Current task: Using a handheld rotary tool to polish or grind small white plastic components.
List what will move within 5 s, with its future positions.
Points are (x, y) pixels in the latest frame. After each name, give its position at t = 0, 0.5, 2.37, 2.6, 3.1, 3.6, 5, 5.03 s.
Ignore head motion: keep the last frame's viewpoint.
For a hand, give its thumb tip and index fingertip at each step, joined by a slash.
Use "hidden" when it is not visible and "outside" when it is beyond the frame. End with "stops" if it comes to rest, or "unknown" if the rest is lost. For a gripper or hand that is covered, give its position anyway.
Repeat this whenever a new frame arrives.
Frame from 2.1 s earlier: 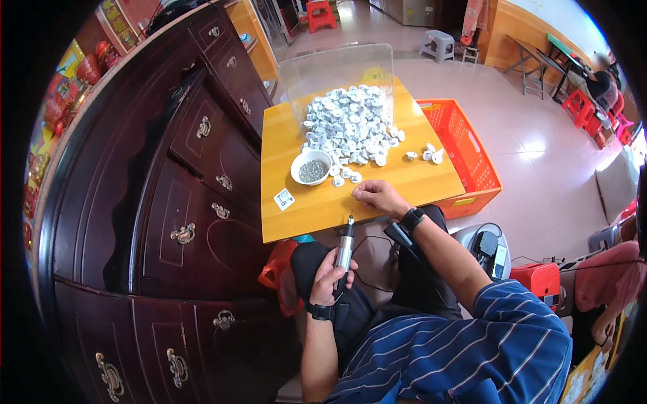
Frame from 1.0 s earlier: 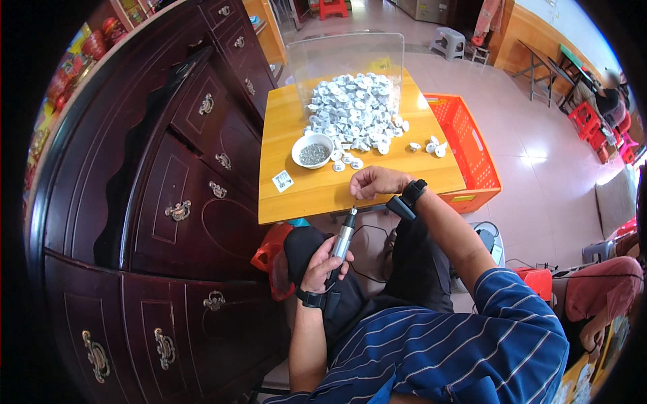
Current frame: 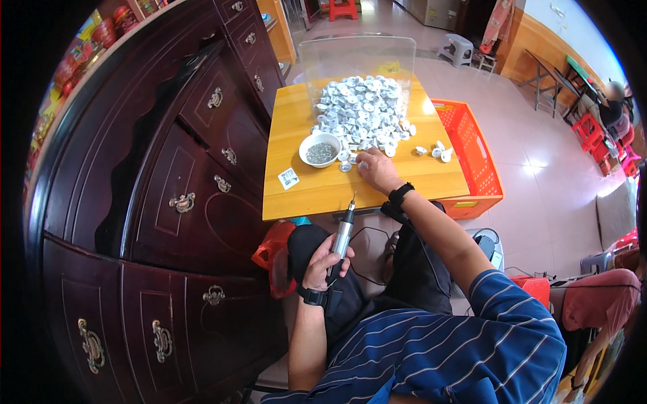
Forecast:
small white plastic component: (363, 166) (370, 159) (358, 188) stops
right hand: (360, 168)/(359, 162) (373, 159)/(368, 153) (355, 189)/(355, 185) (355, 190)/(354, 186) (355, 192)/(354, 186) (356, 192)/(355, 186) (355, 196)/(353, 191) (355, 195)/(353, 191)

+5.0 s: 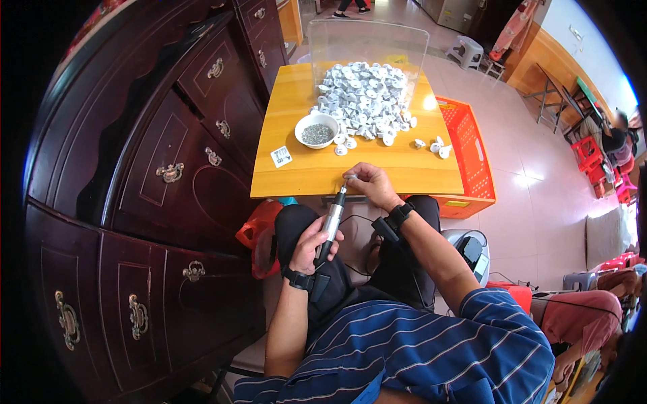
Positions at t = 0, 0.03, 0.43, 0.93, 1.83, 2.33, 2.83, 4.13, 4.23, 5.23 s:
small white plastic component: (350, 177) (350, 176) (393, 162) hidden hidden hidden hidden (413, 151) stops
left hand: (326, 232)/(336, 217) (326, 231)/(336, 217) (325, 237)/(334, 221) (328, 236)/(337, 220) (336, 236)/(342, 216) (340, 232)/(345, 217) (341, 231)/(345, 215) (328, 238)/(335, 215) stops
right hand: (347, 181)/(346, 176) (347, 180)/(346, 175) (384, 163)/(384, 159) (400, 144)/(398, 140) (324, 131)/(330, 128) (324, 124)/(326, 122) (324, 116)/(326, 116) (352, 168)/(352, 166) (351, 171)/(350, 169) (351, 173)/(351, 172)

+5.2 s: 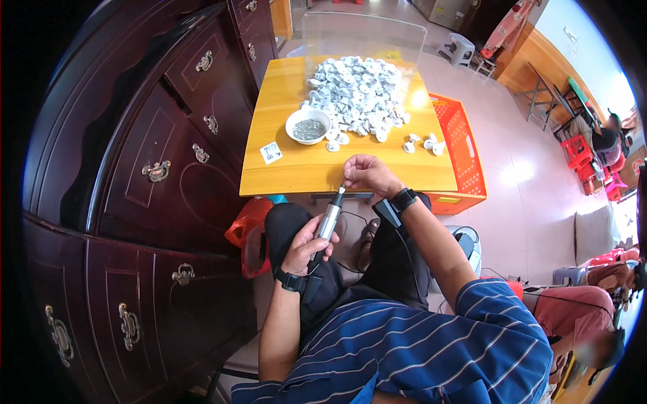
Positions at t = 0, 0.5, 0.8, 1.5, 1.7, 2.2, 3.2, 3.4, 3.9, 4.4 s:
small white plastic component: (333, 146) (333, 146) (333, 146) (334, 146) (333, 149) (348, 160) (349, 164) (346, 167) stops
right hand: (346, 170)/(346, 169) (347, 171)/(346, 169) (344, 173)/(342, 170) (333, 150)/(331, 141) (332, 151)/(330, 141) (351, 154)/(342, 152) (347, 163)/(346, 159) (342, 168)/(342, 164) stops

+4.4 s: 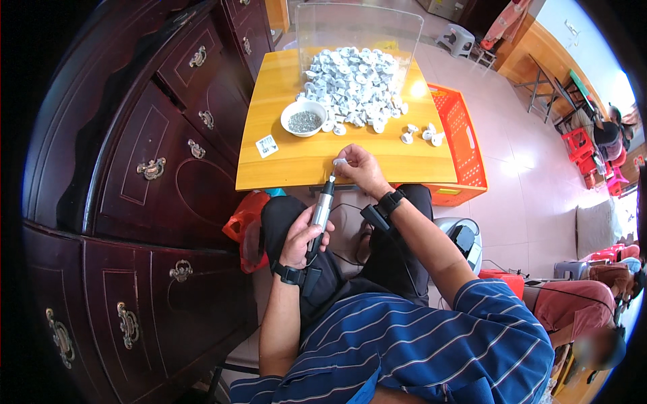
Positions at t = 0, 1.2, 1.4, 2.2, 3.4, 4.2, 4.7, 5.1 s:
small white plastic component: (340, 164) (338, 165) (346, 159) hidden (411, 142) stops
right hand: (337, 165)/(339, 160) (336, 168)/(338, 162) (343, 161)/(343, 157) (372, 124)/(370, 124) (308, 110)/(310, 110) (335, 161)/(334, 168) stops

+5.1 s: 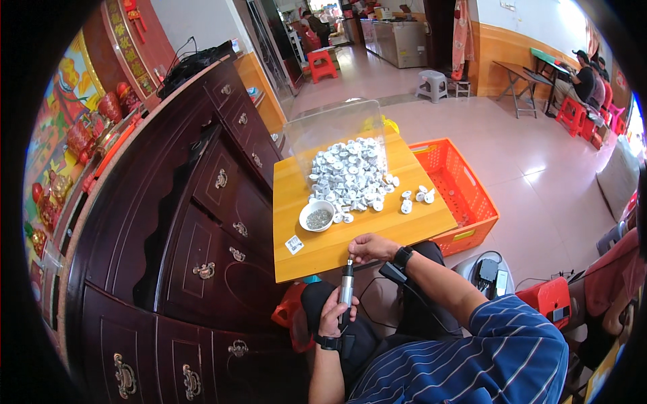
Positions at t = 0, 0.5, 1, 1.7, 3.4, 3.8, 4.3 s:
small white plastic component: (348, 218) (348, 218) (348, 218) (353, 216) (359, 236) (357, 238) (356, 243)
right hand: (349, 246)/(349, 252) (348, 248)/(348, 252) (350, 228)/(351, 224) (351, 220)/(351, 212) (355, 232)/(356, 231) (354, 236)/(353, 237) (353, 243)/(354, 243)

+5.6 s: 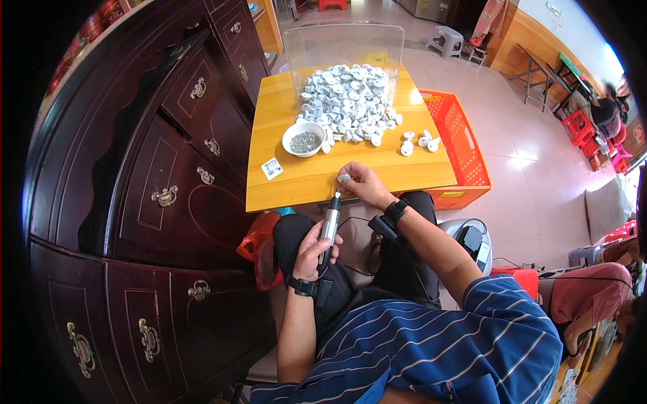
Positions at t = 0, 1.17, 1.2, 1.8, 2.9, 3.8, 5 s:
small white plastic component: (344, 179) (343, 181) (343, 180) (401, 157) hidden hidden hidden
right hand: (340, 179)/(341, 178) (340, 182)/(339, 180) (340, 182)/(339, 179) (399, 157)/(397, 153) (443, 127)/(442, 117) (369, 136)/(372, 122) (308, 140)/(307, 140)

